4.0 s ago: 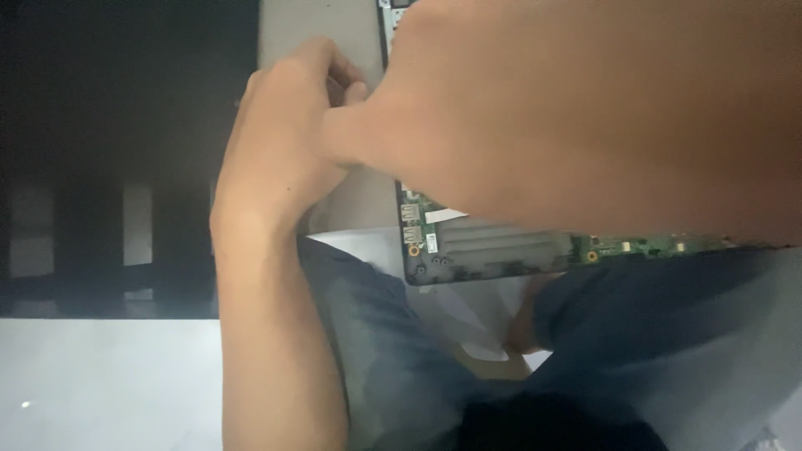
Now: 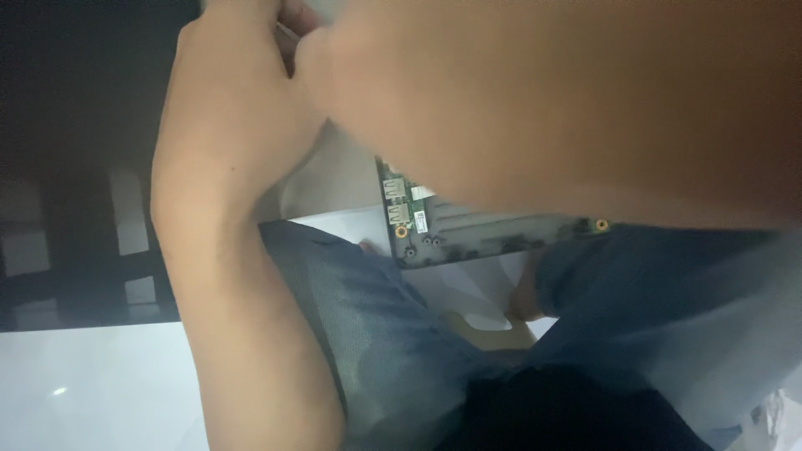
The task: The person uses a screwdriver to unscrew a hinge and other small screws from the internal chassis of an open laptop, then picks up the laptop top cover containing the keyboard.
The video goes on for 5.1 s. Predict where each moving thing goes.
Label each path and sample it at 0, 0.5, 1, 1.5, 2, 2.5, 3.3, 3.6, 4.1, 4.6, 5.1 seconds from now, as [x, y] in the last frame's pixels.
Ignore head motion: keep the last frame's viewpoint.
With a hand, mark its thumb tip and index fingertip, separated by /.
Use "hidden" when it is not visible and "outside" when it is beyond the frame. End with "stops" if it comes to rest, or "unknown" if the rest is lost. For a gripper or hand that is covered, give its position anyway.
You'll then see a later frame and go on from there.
gray precision screwdriver: hidden hidden hidden hidden [246, 110] [232, 119] [205, 110] [214, 119] [217, 122] [201, 117] [226, 147]
left hand: [317, 63]/[315, 54] [322, 91]/[311, 72] [320, 77]/[299, 69] outside [226, 31]/[225, 53] [222, 19]/[219, 66] [238, 32]/[215, 52] [225, 65]/[193, 73] [239, 57]/[193, 52] [219, 47]/[162, 33] [211, 80]/[184, 92]

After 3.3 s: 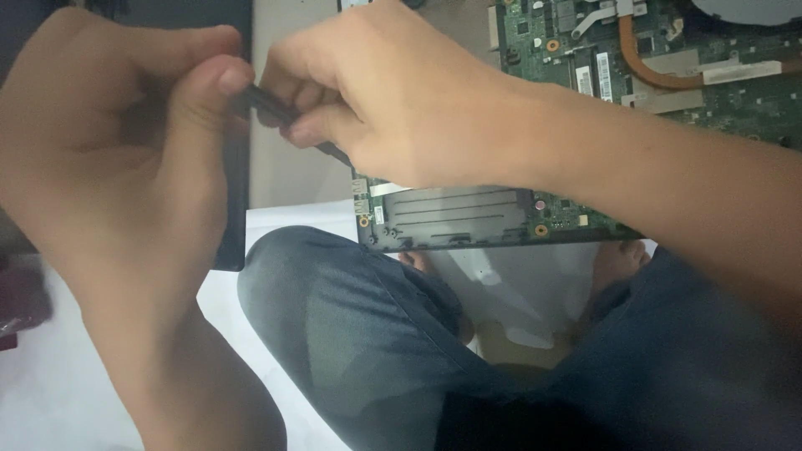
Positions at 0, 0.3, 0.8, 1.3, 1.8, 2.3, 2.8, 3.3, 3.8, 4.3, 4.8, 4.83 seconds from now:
gray precision screwdriver: [258, 99] [261, 104] [264, 107] [260, 105] [280, 129] [276, 131] [285, 123] [263, 134] [252, 127] [261, 187] [299, 218] [301, 219]
left hand: [272, 41]/[264, 57] [262, 64]/[249, 73] [273, 58]/[249, 58] [262, 53]/[232, 47] [260, 77]/[246, 86] [260, 85]/[228, 59] [261, 84]/[225, 28] [244, 105]/[195, 58] [220, 92]/[168, 42] [211, 174]/[202, 174] [268, 224]/[263, 213] [271, 226]/[271, 215]
right hand: [303, 130]/[279, 124] [286, 187]/[312, 127] [287, 201]/[282, 116] [297, 143]/[320, 135] [338, 147]/[327, 158] [297, 178]/[324, 135] [318, 147]/[320, 148] [374, 154]/[356, 171] [385, 144]/[373, 166] [381, 155]/[365, 164] [392, 174]/[375, 170] [392, 176]/[375, 170]

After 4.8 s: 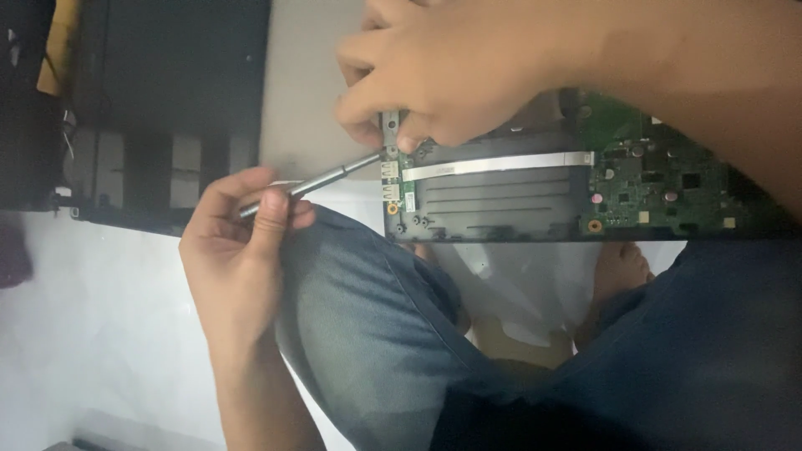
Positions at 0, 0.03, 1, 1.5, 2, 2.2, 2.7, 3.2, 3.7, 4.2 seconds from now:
gray precision screwdriver: [311, 184] [313, 185] [317, 177] [295, 188] [242, 69] [251, 54] [268, 26] [287, 2] outside outside
left hand: [279, 188]/[273, 177] [282, 189]/[282, 180] [278, 186]/[301, 176] [251, 199]/[278, 206] [212, 63]/[219, 69] [214, 39]/[223, 45] outside/[227, 12] outside outside/[202, 28] outside
right hand: [408, 145]/[390, 139] [407, 147]/[390, 139] [393, 144]/[388, 143] [380, 105]/[361, 129] [376, 44]/[337, 23] [381, 45]/[343, 30] [384, 53]/[344, 34] [387, 59]/[350, 34] [384, 56]/[344, 31] [382, 58]/[341, 33]

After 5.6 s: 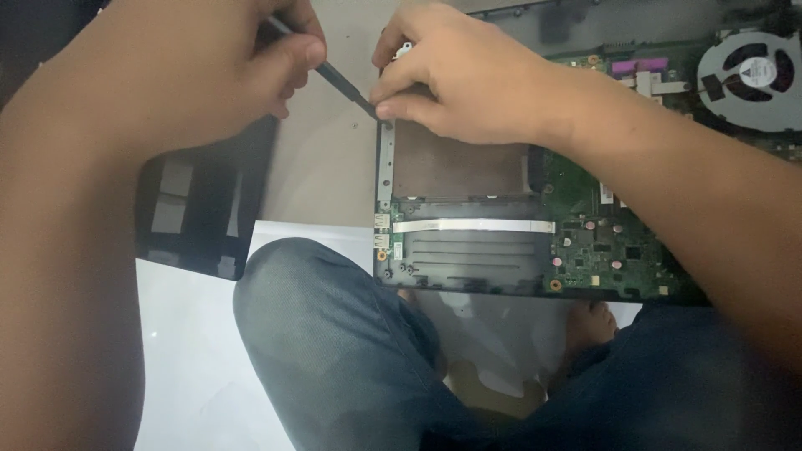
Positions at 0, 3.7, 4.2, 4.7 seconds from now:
gray precision screwdriver: [321, 66] [318, 49] [311, 47] [313, 67]
small dark screw: [387, 124] [363, 117] [365, 121] [356, 142]
left hand: [308, 45]/[295, 83] [331, 68]/[317, 35] [332, 61]/[304, 63] [349, 100]/[310, 64]

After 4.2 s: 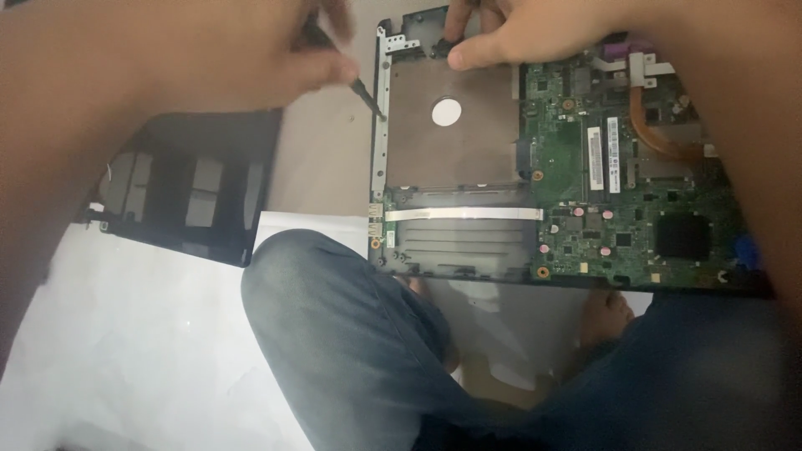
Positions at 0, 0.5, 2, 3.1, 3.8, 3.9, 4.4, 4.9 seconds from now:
gray precision screwdriver: [326, 44] [328, 64] [331, 98] [287, 101] [259, 113] [249, 121] [190, 108] [209, 208]
small dark screw: [382, 118] [374, 139] [379, 144] [353, 136] [341, 129] [335, 133] [311, 102] [287, 120]
left hand: [347, 57]/[320, 60] [365, 96]/[326, 61] [355, 62]/[271, 96] [289, 84]/[250, 85] [243, 110]/[235, 110] [234, 122]/[228, 112] [166, 111]/[168, 103] [184, 214]/[192, 211]

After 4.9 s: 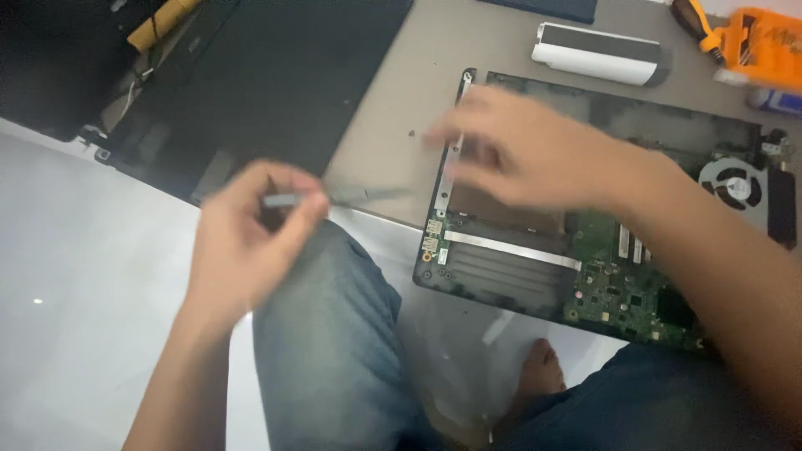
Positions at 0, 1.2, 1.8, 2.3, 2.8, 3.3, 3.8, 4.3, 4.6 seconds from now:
gray precision screwdriver: [338, 197] [356, 230] [351, 232] [349, 233] [347, 232] [351, 230] stops
left hand: [320, 196]/[317, 195] [348, 234]/[342, 230] [340, 232]/[339, 233] [340, 233]/[339, 234] [339, 232]/[335, 234] [342, 229]/[338, 231] stops
right hand: [448, 175]/[425, 148] [443, 207]/[435, 203] [441, 207]/[437, 200] [442, 204]/[438, 199] [437, 214]/[425, 215] [434, 214]/[416, 214] stops

